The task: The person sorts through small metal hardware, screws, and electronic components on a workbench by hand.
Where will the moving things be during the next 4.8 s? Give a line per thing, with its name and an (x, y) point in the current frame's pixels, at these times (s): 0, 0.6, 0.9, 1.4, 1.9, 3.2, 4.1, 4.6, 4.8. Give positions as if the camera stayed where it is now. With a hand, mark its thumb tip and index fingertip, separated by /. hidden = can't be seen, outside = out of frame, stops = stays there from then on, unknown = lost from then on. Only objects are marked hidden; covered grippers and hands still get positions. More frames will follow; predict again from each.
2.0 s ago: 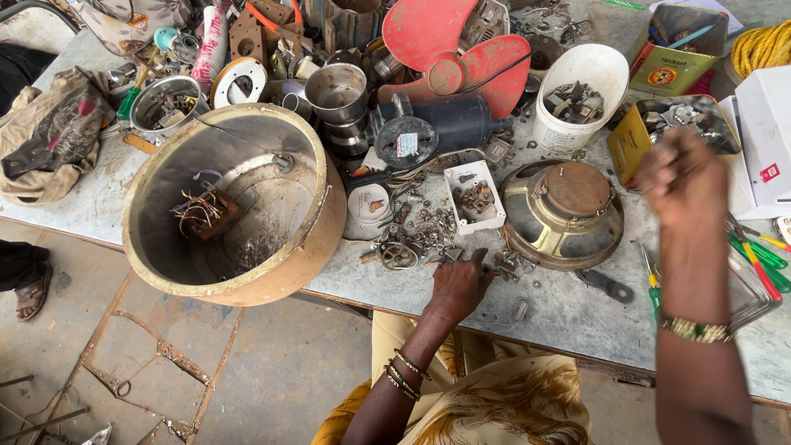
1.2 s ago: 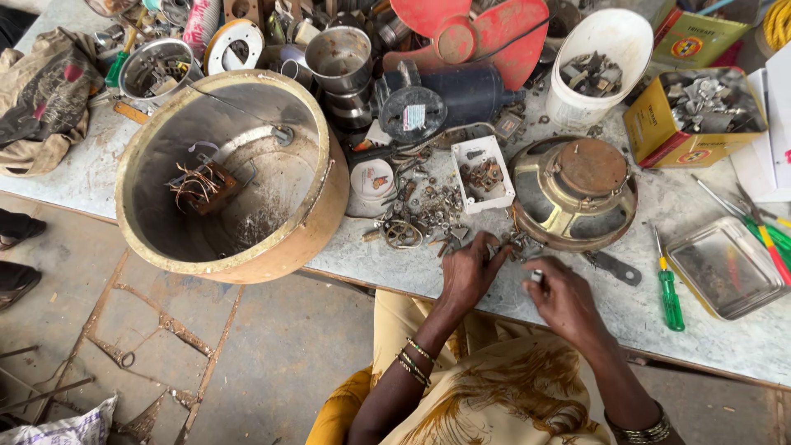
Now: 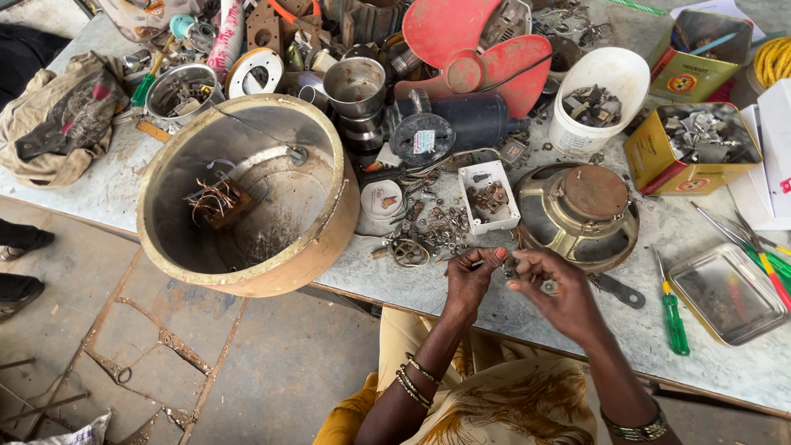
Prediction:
small metal bracket: (510, 266) (523, 259) (575, 222) (723, 129) hidden hidden hidden hidden hidden
small brass pin: hidden hidden hidden hidden hidden hidden (511, 232) (553, 220) hidden
left hand: (502, 253)/(504, 257) (482, 244)/(504, 260) (508, 270)/(499, 282) (494, 260)/(504, 266) (453, 234)/(504, 232) (467, 271)/(465, 262) (484, 263)/(483, 259) (507, 271)/(505, 265) (509, 259)/(505, 252)
right hand: (514, 286)/(516, 261) (543, 259)/(536, 256) (569, 222)/(578, 213) (696, 138)/(718, 130) (499, 297)/(499, 276) (525, 199)/(523, 182) (511, 237)/(505, 227) (539, 212)/(543, 205) (526, 216)/(522, 208)

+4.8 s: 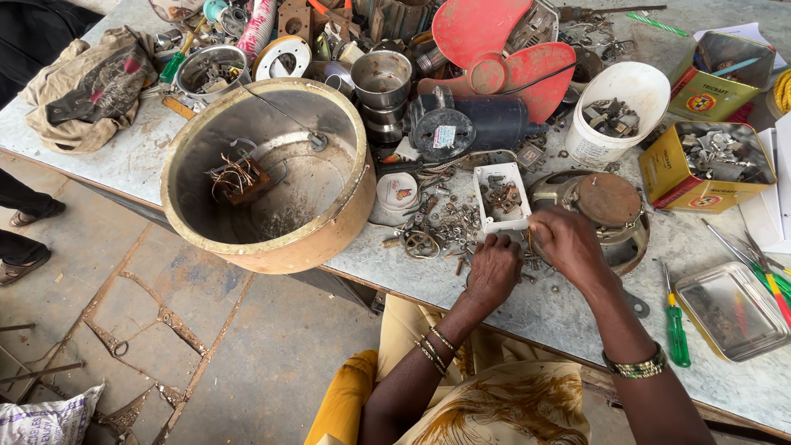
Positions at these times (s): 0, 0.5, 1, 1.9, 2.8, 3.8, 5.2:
left hand: (517, 262)/(513, 255) (501, 251)/(495, 250) (514, 271)/(512, 267) (483, 253)/(480, 256) (532, 270)/(524, 268) (512, 249)/(518, 250) (528, 263)/(521, 261)
right hand: (537, 220)/(534, 212) (543, 262)/(539, 232) (591, 226)/(592, 218) (532, 261)/(522, 252) (553, 272)/(551, 268) (736, 163)/(736, 159) (587, 233)/(594, 235)

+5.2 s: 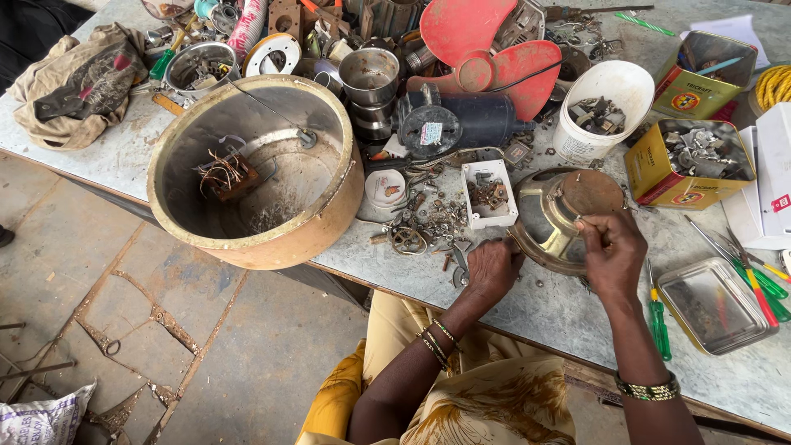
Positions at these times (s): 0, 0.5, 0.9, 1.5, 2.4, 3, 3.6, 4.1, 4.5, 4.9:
small shiny washer: hidden hidden hidden hidden hidden hidden hidden (482, 220) (497, 254) (496, 262)
left hand: (522, 256)/(515, 254) (515, 257)/(516, 260) (515, 257)/(514, 263) (493, 249)/(500, 250) (487, 251)/(487, 256) (498, 255)/(496, 262) (522, 274)/(516, 277) (482, 222)/(498, 228) (473, 214)/(514, 222) (481, 222)/(509, 230)
right hand: (580, 225)/(586, 227) (565, 262)/(560, 257) (538, 261)/(534, 263) (584, 231)/(590, 228) (575, 184)/(573, 181) (566, 212)/(570, 207) (535, 256)/(516, 271) (775, 123)/(734, 123) (530, 257)/(525, 245) (499, 270)/(495, 256)

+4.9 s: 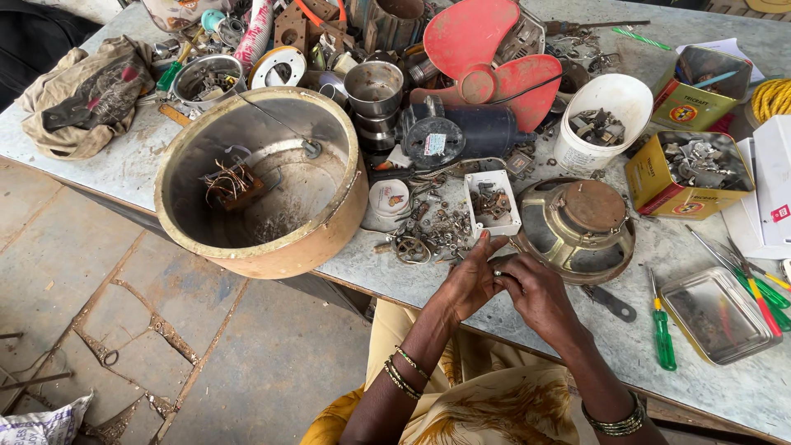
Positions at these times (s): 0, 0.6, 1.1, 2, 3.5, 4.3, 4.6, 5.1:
left hand: (482, 234)/(509, 242) (484, 242)/(509, 249) (514, 293)/(513, 286) (510, 291)/(511, 285) (517, 300)/(514, 287) (528, 285)/(527, 279) (516, 274)/(520, 268) (492, 268)/(497, 259)
right hand: (500, 281)/(497, 267) (555, 256)/(559, 251) (578, 234)/(581, 235) (611, 164)/(608, 164) (592, 228)/(593, 220) (575, 215)/(575, 214) (545, 216)/(541, 205) (522, 289)/(515, 280)

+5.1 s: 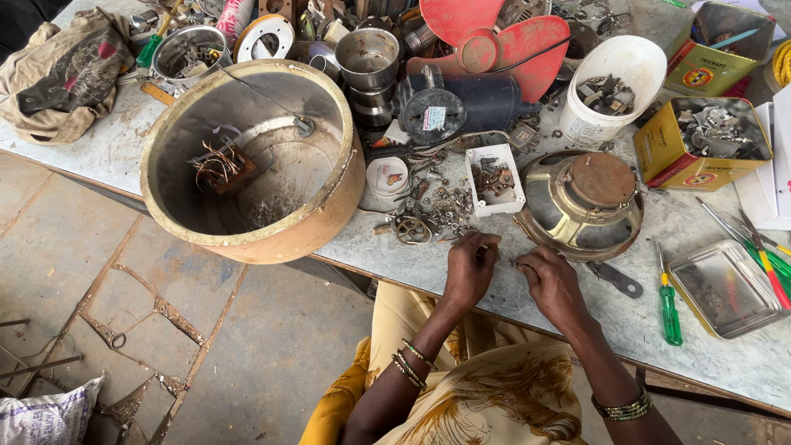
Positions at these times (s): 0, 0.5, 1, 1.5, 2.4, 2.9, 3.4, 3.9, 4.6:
left hand: (491, 250)/(496, 240) (494, 261)/(494, 249) (512, 269)/(512, 261) (514, 273)/(514, 264) (515, 276)/(510, 267) (510, 275)/(506, 266) (507, 275)/(503, 264) (504, 263)/(504, 258) (467, 239)/(458, 236)
right hand: (523, 270)/(516, 261) (588, 215)/(591, 203) (592, 212)/(599, 198) (601, 208)/(604, 187) (556, 264)/(561, 263) (577, 223)/(580, 223) (738, 132)/(731, 136) (512, 277)/(513, 263) (525, 181)/(526, 169)

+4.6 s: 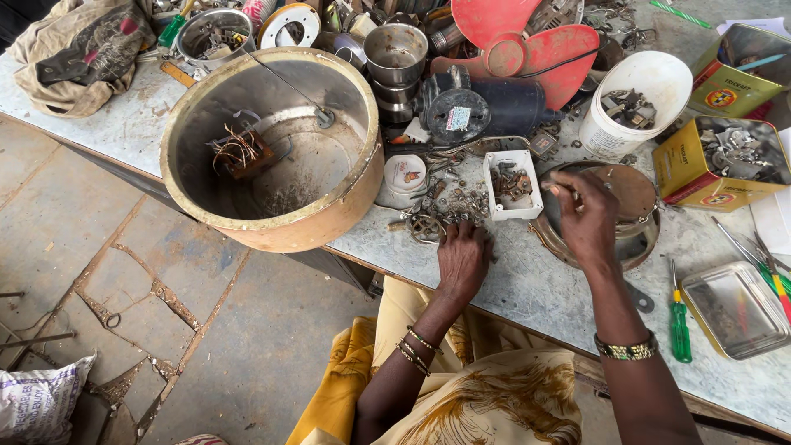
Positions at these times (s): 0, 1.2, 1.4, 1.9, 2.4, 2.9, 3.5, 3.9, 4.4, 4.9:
flat grey metal strip with ring end: (484, 259) (484, 259) (484, 259) (484, 259) (481, 257) (488, 257) (526, 264) (567, 238) (701, 180) (616, 228)
left hand: (490, 242)/(481, 238) (496, 260)/(496, 252) (497, 255)/(497, 248) (514, 185)/(512, 158) (484, 267)/(470, 265) (496, 274)/(489, 268) (518, 272)/(519, 230) (520, 274)/(518, 232) (490, 285)/(486, 278) (483, 282)/(485, 278)
right hand: (558, 189)/(560, 177) (718, 189)/(716, 189) (779, 165)/(780, 168) (499, 251)/(498, 246) (517, 255)/(515, 250) (535, 267)/(529, 257) (540, 273)/(541, 265) (573, 243)/(574, 242) (714, 193)/(713, 186) (623, 228)/(630, 222)

